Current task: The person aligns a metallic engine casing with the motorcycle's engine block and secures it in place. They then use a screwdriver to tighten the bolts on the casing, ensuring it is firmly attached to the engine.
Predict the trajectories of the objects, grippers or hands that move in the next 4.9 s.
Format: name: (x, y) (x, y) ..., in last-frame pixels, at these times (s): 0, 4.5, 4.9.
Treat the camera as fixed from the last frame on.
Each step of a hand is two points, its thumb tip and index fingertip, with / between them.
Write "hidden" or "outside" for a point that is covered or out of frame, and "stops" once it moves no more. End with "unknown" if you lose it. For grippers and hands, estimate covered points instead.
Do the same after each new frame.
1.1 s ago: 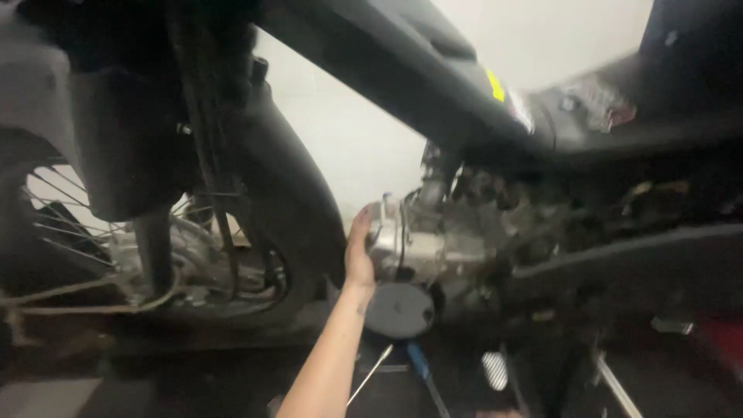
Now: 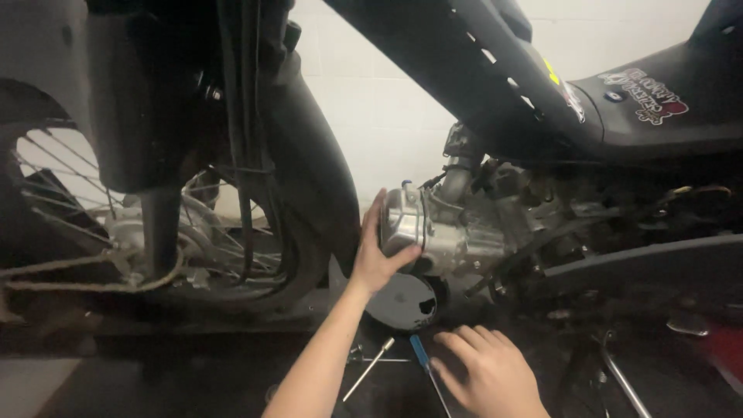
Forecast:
short casing bolt: hidden (295, 385) (308, 357)
left hand: (416, 249)/(380, 194) (338, 325)/(335, 310) (303, 361)/(309, 353)

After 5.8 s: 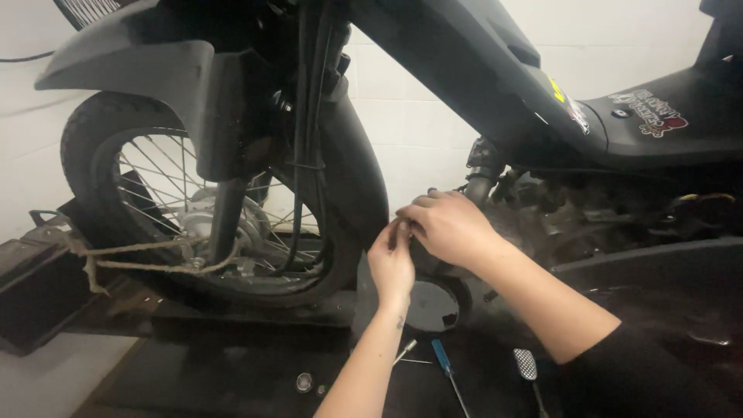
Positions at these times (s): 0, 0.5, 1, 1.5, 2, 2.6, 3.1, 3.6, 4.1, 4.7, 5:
left hand: (402, 223)/(404, 217) (403, 229)/(405, 218) (405, 238)/(403, 217) (407, 243)/(403, 215) (404, 226)/(402, 211) (409, 223)/(406, 222) (413, 256)/(409, 268) (407, 248)/(407, 258) (407, 234)/(404, 226) (403, 222)/(399, 212) (400, 220)/(398, 207)
right hand: (412, 232)/(404, 216) (414, 225)/(414, 217) (412, 222)/(411, 213) (413, 223)/(413, 214) (410, 221)/(411, 212) (388, 373)/(386, 354) (386, 366)/(383, 351) (367, 359)/(374, 347) (362, 362)/(365, 352) (415, 205)/(419, 202) (405, 205)/(407, 202)

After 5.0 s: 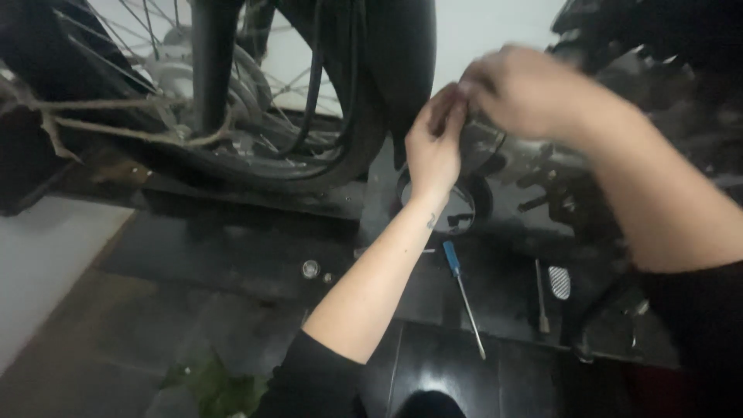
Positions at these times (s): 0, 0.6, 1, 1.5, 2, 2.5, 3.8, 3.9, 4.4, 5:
short casing bolt: hidden hidden hidden (522, 97) (508, 116) (450, 140) hidden hidden (444, 114) hidden
left hand: (458, 106)/(456, 88) (465, 104)/(463, 92) (469, 103)/(467, 90) (471, 104)/(470, 87) (472, 118)/(464, 86) (451, 161)/(445, 138) (435, 124)/(443, 115) (435, 125)/(440, 118) (436, 117)/(440, 112) (437, 116)/(445, 110)
right hand: (472, 84)/(472, 81) (483, 75)/(488, 71) (500, 59)/(502, 56) (533, 101)/(526, 91) (509, 124)/(517, 108) (463, 156)/(480, 133) (462, 100)/(461, 91) stops

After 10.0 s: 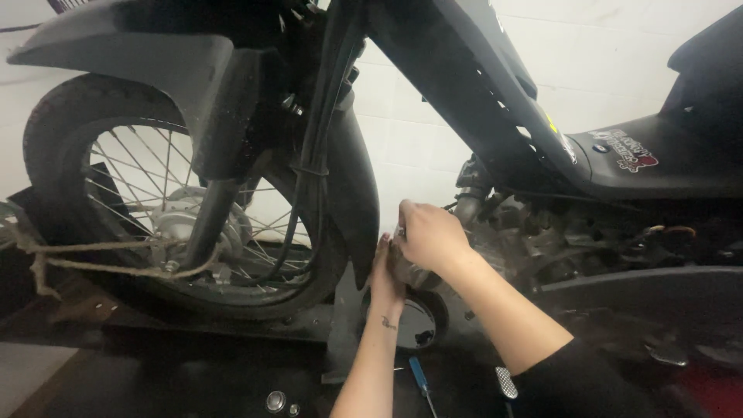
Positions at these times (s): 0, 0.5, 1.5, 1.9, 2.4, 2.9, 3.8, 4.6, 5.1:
left hand: (386, 243)/(389, 234) (384, 244)/(391, 238) (385, 244)/(389, 234) (381, 308)/(378, 295) (307, 369)/(308, 354) (300, 391)/(296, 380) (382, 255)/(383, 247) (374, 257)/(377, 247) (359, 270)/(366, 264)

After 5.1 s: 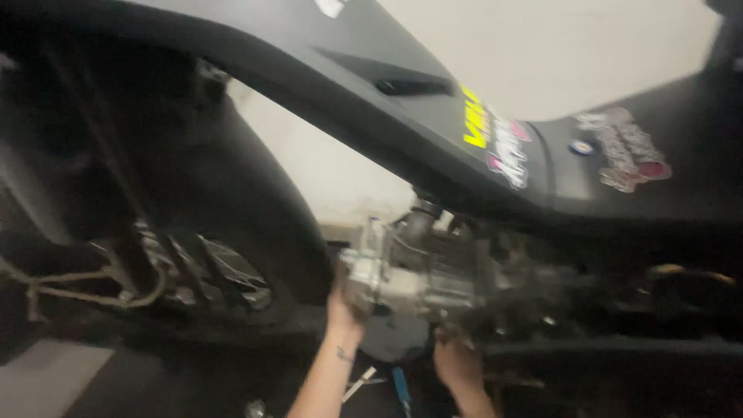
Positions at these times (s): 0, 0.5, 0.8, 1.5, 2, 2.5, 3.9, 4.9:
small silver wrench: hidden hidden hidden (381, 329) (343, 284) (324, 279) (328, 267) (324, 263)
left hand: (340, 270)/(353, 259) (372, 307)/(369, 285) (348, 316)/(359, 284) (304, 332)/(341, 293) (336, 307)/(352, 300) (323, 304)/(322, 275) (328, 291)/(330, 260) (326, 281)/(328, 263)
right hand: (452, 360)/(461, 347) (507, 264)/(488, 256) (496, 253)/(480, 248) (374, 356)/(380, 346) (315, 304)/(306, 248) (332, 276)/(330, 252) (340, 258)/(333, 234) (337, 252)/(320, 227)

